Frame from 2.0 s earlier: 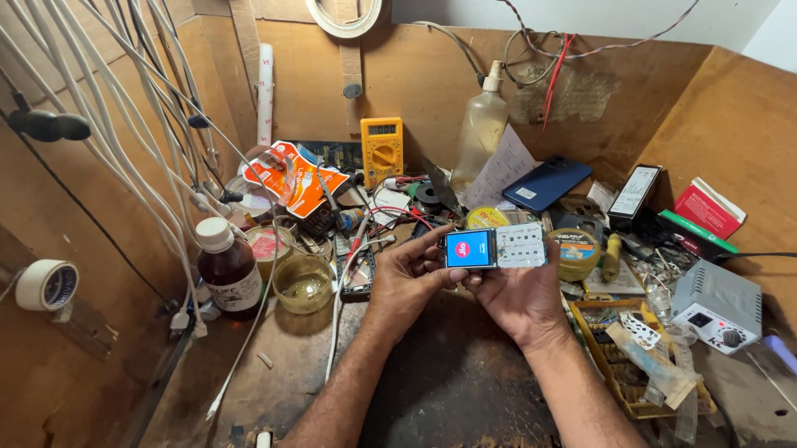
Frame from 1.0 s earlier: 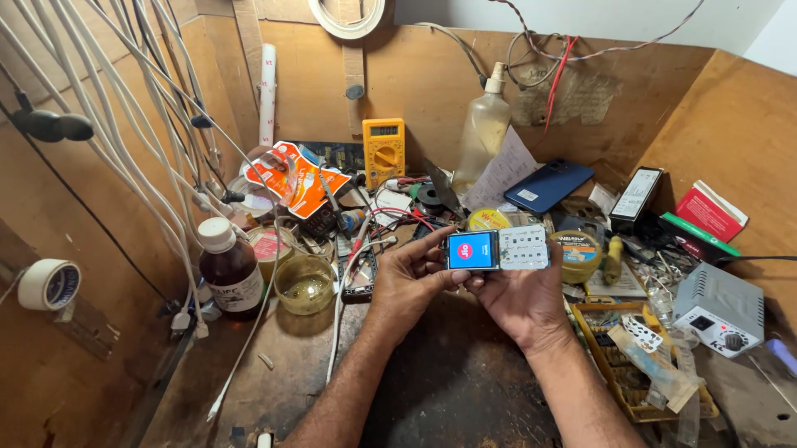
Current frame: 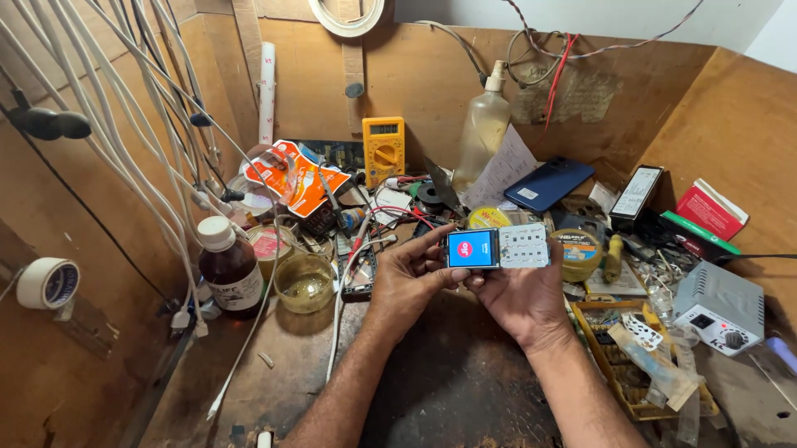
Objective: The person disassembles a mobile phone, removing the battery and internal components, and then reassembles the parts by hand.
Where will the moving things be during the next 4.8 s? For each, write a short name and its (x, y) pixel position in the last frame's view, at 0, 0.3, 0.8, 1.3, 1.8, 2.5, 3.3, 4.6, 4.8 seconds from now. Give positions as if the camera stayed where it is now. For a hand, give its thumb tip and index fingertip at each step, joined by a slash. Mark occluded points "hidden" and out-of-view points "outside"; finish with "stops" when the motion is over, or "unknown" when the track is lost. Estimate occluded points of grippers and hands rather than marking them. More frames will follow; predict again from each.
phone circuit board with screen: (497, 248) (496, 248) (496, 247) (496, 248) (497, 247) (488, 249) (437, 254) (415, 249) (416, 248)
black phone battery: hidden hidden hidden hidden hidden hidden (436, 272) (449, 312) (449, 312)
left hand: (462, 274)/(452, 225) (462, 273)/(453, 225) (461, 273)/(452, 225) (462, 274)/(452, 227) (463, 277)/(451, 226) (433, 238)/(441, 250) (418, 245)/(436, 227) (394, 233)/(414, 218) (394, 233)/(413, 214)
right hand: (555, 231)/(490, 225) (556, 233)/(491, 225) (557, 237)/(489, 226) (554, 235)/(488, 226) (554, 232)/(492, 224) (533, 234)/(486, 231) (429, 294)/(451, 254) (455, 267)/(461, 268) (452, 271)/(460, 269)

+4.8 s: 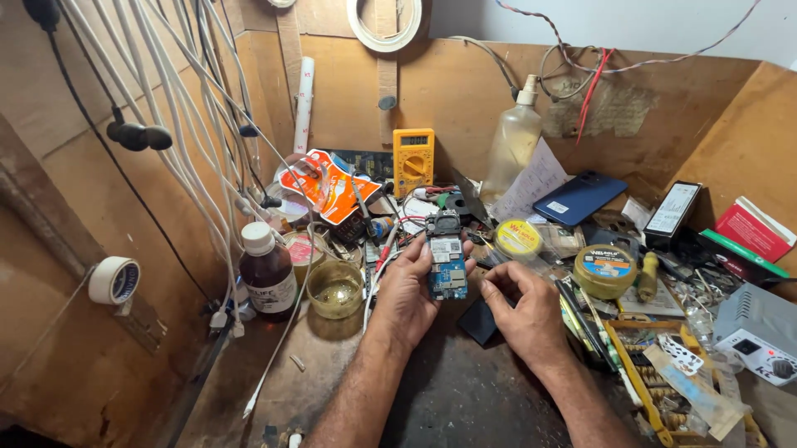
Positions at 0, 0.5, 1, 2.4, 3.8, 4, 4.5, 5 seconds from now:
phone circuit board with screen: (446, 259) (444, 260) (445, 260) (443, 258) (446, 258) (446, 258) (448, 259) (469, 256)
left hand: (425, 243)/(444, 225) (414, 241)/(446, 231) (424, 242)/(446, 228) (418, 242)/(446, 230) (430, 244)/(448, 224) (430, 243)/(446, 223) (432, 244)/(448, 226) (418, 234)/(466, 229)
right hand: (482, 283)/(489, 281) (481, 283)/(490, 281) (486, 275)/(492, 276) (469, 290)/(471, 289) (461, 299)/(469, 300) (461, 299)/(469, 299) (467, 280)/(472, 281) (460, 283)/(481, 253)

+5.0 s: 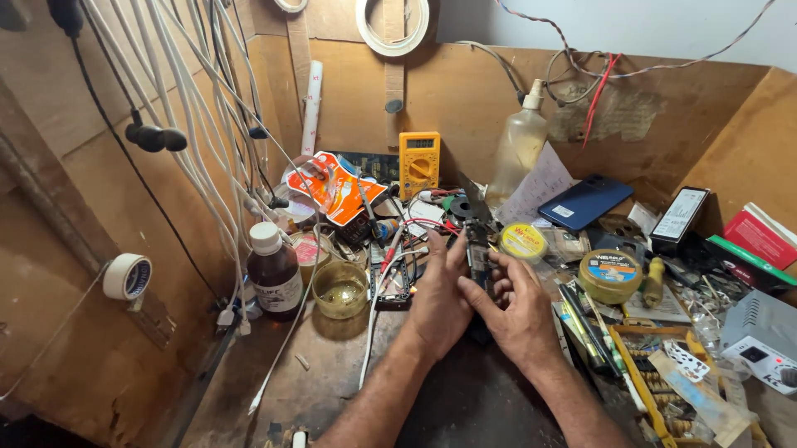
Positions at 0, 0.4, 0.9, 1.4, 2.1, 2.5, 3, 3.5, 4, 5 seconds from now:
phone circuit board with screen: (478, 259) (524, 247) (576, 234) (568, 237) (568, 239) (570, 239) (564, 242) (557, 248) (550, 249) (534, 247)
black phone back housing frame: hidden (493, 259) hidden hidden (497, 224) (489, 215) (470, 306) stops
phone front cover with keypad: (392, 284) (392, 284) (392, 284) hidden hidden hidden hidden hidden (423, 250) (449, 280)
left hand: (429, 237)/(476, 233) (447, 216)/(458, 208) (477, 265)/(490, 255) (489, 269)/(492, 260) (476, 218)/(483, 206) (476, 212)/(492, 206) (420, 302)/(430, 281) (414, 280)/(413, 279) (406, 201)/(406, 203) (425, 229)/(434, 233)
right hand: (469, 286)/(490, 257) (527, 260)/(518, 243) (546, 258)/(580, 239) (543, 256)/(578, 244) (543, 256)/(578, 247) (543, 257)/(580, 247) (539, 257)/(573, 248) (535, 259)/(566, 252) (531, 262)/(564, 253) (521, 264)/(550, 250)

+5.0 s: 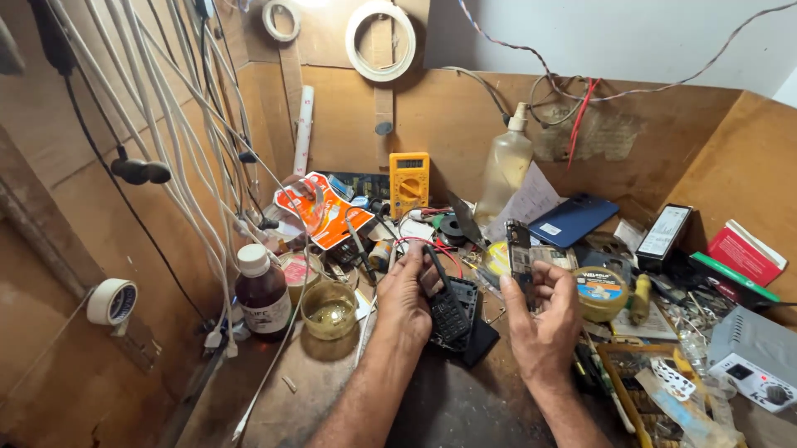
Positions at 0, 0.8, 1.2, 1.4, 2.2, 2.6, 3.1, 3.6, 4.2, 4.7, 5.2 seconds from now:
phone circuit board with screen: (519, 263) (500, 261) (505, 263) (502, 265) (476, 277) (452, 286) (451, 286) (449, 286) (444, 283) stops
phone front cover with keypad: (438, 296) (438, 290) (441, 280) (441, 280) (447, 289) (452, 290) (448, 290) (447, 290) (442, 286) stops
left hand: (414, 246)/(422, 249) (394, 251)/(439, 254) (450, 281)/(435, 244) (450, 278)/(441, 241) (408, 253)/(429, 234) (412, 256)/(431, 235) (411, 257)/(430, 236) (412, 257)/(430, 236) (414, 252)/(430, 241) (437, 261)/(425, 235) (416, 248)/(431, 242)
right hand: (507, 280)/(535, 266) (490, 284)/(515, 265) (493, 283)/(519, 267) (493, 283)/(518, 267) (463, 294)/(486, 265) (442, 308)/(458, 272) (441, 310)/(458, 274) (439, 310)/(457, 277) (484, 283)/(479, 277) (465, 300)/(466, 283) (466, 300)/(471, 282)

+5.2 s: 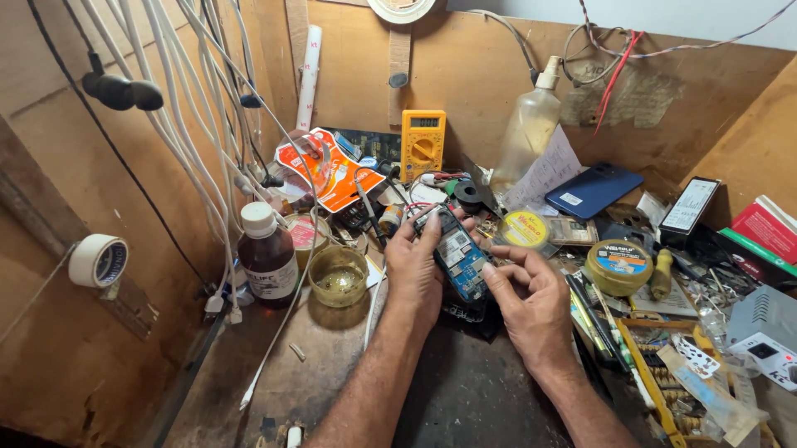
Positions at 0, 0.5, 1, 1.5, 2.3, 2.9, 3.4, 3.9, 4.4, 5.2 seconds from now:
phone circuit board with screen: (457, 255) (463, 253) (464, 252) (468, 251) (409, 220) (424, 233) (452, 254) (451, 262) (461, 255) (460, 252)
black phone back housing frame: (466, 310) (466, 310) (466, 310) (466, 310) (471, 285) (510, 255) (518, 251) (452, 253) stops
phone front cover with keypad: (456, 258) (461, 255) (462, 255) (466, 253) (407, 223) (422, 235) (451, 256) (449, 263) (455, 258) (455, 258)
left hand: (434, 214)/(449, 208) (434, 211)/(447, 202) (434, 211)/(447, 202) (459, 228)/(447, 198) (409, 217)/(386, 195) (422, 225)/(410, 195) (399, 214)/(442, 208) (402, 216)/(447, 205) (408, 217)/(447, 207) (435, 216)/(455, 213)
right hand: (486, 271)/(490, 252) (490, 270)/(491, 257) (493, 269)/(494, 257) (501, 262)/(499, 252) (459, 289)/(505, 269) (525, 258)/(520, 258) (554, 248)/(520, 244) (460, 269)/(489, 233) (453, 274)/(480, 237) (498, 258)/(498, 259)

